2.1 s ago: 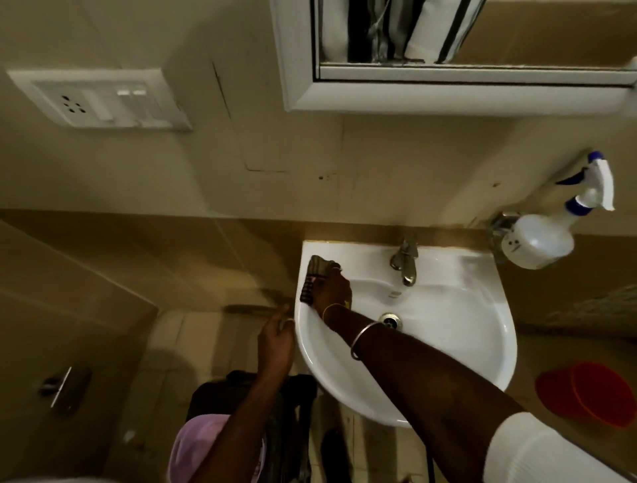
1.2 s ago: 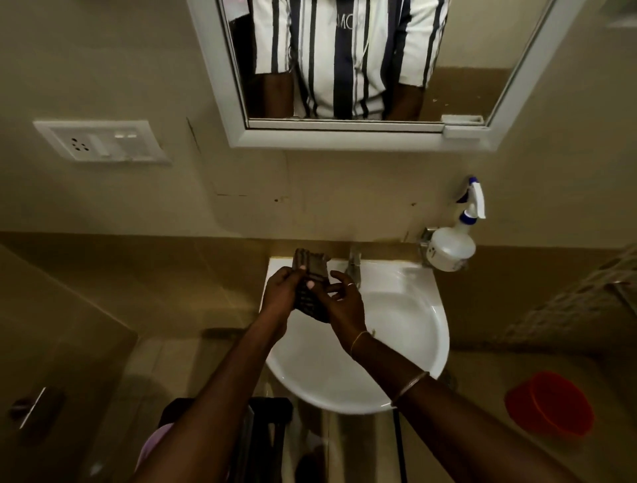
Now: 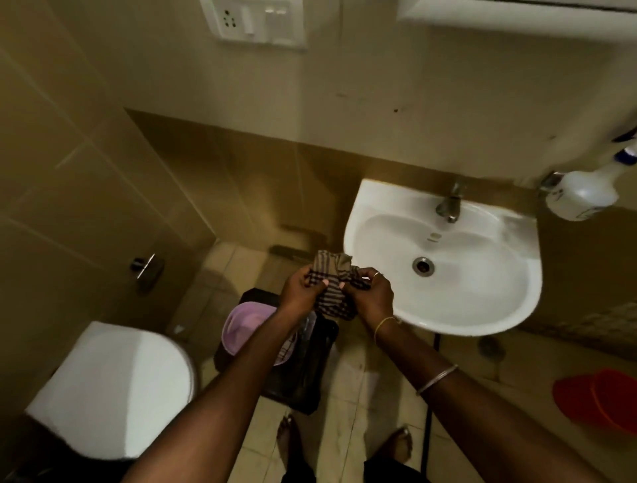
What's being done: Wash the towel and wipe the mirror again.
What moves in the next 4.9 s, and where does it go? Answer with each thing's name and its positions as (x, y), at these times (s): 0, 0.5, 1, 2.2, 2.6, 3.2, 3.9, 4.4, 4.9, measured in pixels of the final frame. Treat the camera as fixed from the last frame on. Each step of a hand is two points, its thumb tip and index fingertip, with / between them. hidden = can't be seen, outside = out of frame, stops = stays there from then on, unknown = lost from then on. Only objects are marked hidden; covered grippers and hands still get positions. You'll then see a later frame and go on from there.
dark brown checked towel: (334, 283) (261, 321) (254, 319) (250, 327) (250, 327) (250, 327) hidden hidden hidden
cream plaid towel with black lines: (286, 349) (286, 349) (286, 349) hidden hidden (276, 335) (330, 268) (407, 204) (508, 159)
left hand: (323, 286)/(323, 274) (244, 320)/(247, 306) (244, 314)/(246, 309) (265, 342)/(266, 338) (261, 343)/(263, 339) (254, 343)/(260, 334) (312, 263)/(313, 252) (401, 187)/(398, 188) (535, 125)/(571, 103)
right hand: (340, 285)/(350, 276) (259, 329)/(265, 312) (246, 332)/(247, 321) (262, 326)/(274, 303) (264, 326)/(273, 307) (272, 338)/(278, 328) (321, 268)/(331, 258) (423, 206)/(446, 192) (528, 141)/(555, 91)

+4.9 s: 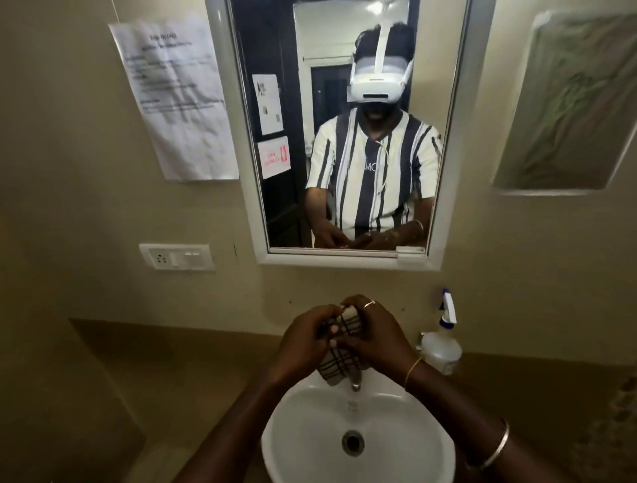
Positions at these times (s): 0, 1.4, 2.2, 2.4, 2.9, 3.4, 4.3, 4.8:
cream plaid towel with black lines: (341, 346) outside outside outside outside (433, 9) (318, 54) (431, 78)
left hand: (334, 328)/(348, 314) (234, 68)/(236, 39) (226, 75)/(215, 42) (236, 77)/(220, 41) (237, 80)/(222, 43) (235, 78)/(222, 46) (225, 61)/(223, 42) (229, 68)/(226, 46)
right hand: (331, 340)/(340, 306) (258, 1)/outside (233, 43)/outside (239, 43)/outside (345, 28)/outside (373, 26)/outside (286, 94)/(287, 41) (377, 93)/(419, 44)

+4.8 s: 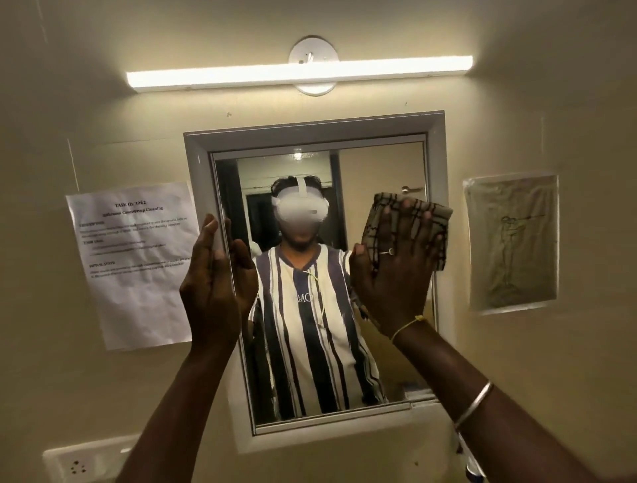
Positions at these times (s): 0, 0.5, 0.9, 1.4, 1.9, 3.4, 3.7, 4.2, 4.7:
cream plaid towel with black lines: (407, 231) (269, 270) (351, 270) (398, 276) (278, 300) (337, 345) (420, 351) (282, 383) (372, 392)
left hand: (224, 245)/(216, 221) (209, 254)/(209, 225) (228, 249)/(217, 220) (234, 250)/(221, 222) (221, 254)/(214, 224) (234, 280)/(228, 250) (235, 281)/(230, 252) (241, 300)/(238, 268) (241, 300)/(235, 268)
right hand: (363, 247)/(395, 208) (230, 312)/(235, 267) (318, 298)/(326, 254) (354, 289)/(387, 255) (244, 345)/(236, 305) (311, 380)/(314, 338) (378, 367)/(410, 338) (260, 430)/(253, 387) (346, 433)/(354, 388)

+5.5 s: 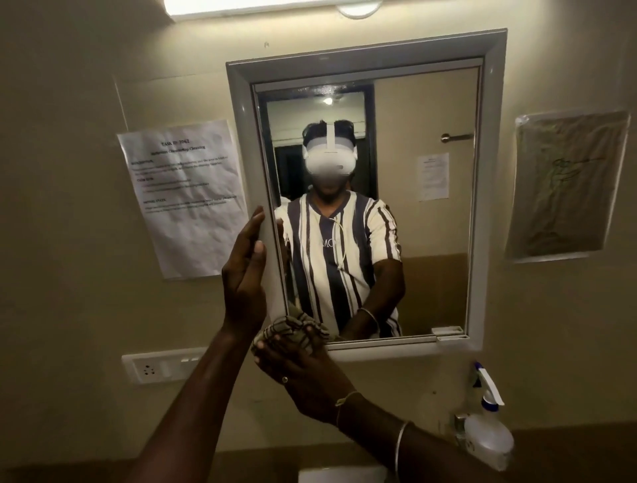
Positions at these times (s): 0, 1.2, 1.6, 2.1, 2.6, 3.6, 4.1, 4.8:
cream plaid towel with black lines: (291, 337) (260, 63) (383, 41) (504, 33) (500, 160) (468, 346) (363, 369) outside
left hand: (260, 243)/(261, 216) (257, 219)/(247, 190) (284, 215)/(273, 182) (312, 212)/(299, 181) (328, 229)/(318, 199) (336, 275)/(330, 246) (307, 326)/(303, 300) outside/(307, 476)
right hand: (288, 379)/(262, 351) (242, 119)/(227, 72) (342, 88)/(348, 35) (440, 78)/(485, 14) (456, 187)/(481, 144) (451, 356)/(484, 340) (335, 389)/(358, 358) (355, 463)/(342, 443)

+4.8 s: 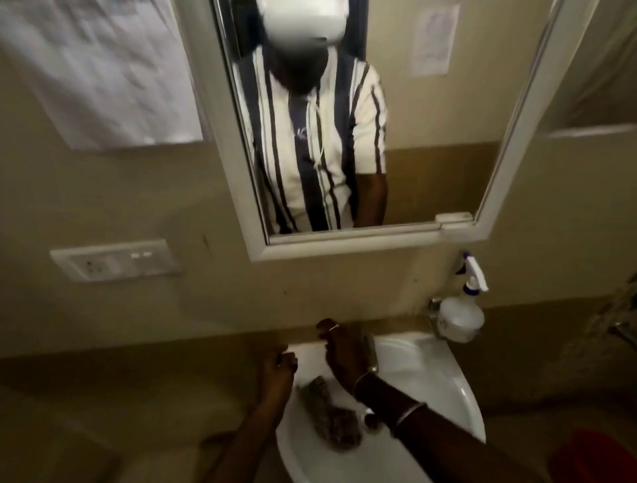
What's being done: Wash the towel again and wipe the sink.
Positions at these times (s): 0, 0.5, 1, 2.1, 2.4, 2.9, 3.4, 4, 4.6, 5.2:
cream plaid towel with black lines: (330, 413) (355, 419) (355, 415) (338, 348) (338, 345) (317, 348) (295, 354) (317, 352) (294, 372) (286, 416)
left hand: (291, 365)/(287, 355) (309, 430)/(310, 413) (340, 440)/(338, 430) (331, 346)/(331, 349) (336, 356)/(326, 347) (298, 356)/(301, 362) (279, 368)/(279, 370) (297, 362)/(301, 357) (271, 398)/(277, 386) (271, 451)/(278, 435)
right hand: (334, 344)/(322, 327) (354, 443)/(356, 424) (354, 442)/(345, 418) (342, 369)/(346, 350) (334, 372)/(341, 346) (303, 374)/(310, 344) (286, 381)/(281, 354) (304, 373)/(305, 349) (276, 398)/(274, 373) (277, 446)/(272, 415)

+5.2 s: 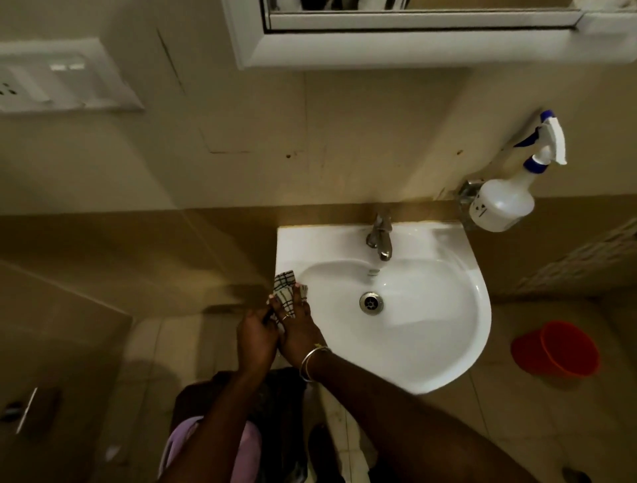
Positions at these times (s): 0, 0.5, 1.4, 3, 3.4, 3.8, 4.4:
cream plaid towel with black lines: (287, 295) (296, 327) (345, 363) (476, 282) (458, 252) (407, 235) (429, 235)
left hand: (270, 325)/(278, 311) (282, 357)/(290, 346) (332, 394)/(337, 367) (476, 314)/(477, 290) (452, 267)/(450, 239) (403, 262)/(397, 235) (399, 293)/(392, 260)
right hand: (277, 321)/(271, 293) (291, 361)/(282, 327) (357, 404)/(333, 366) (481, 309)/(467, 288) (457, 266)/(452, 240) (404, 261)/(395, 234) (434, 254)/(428, 233)

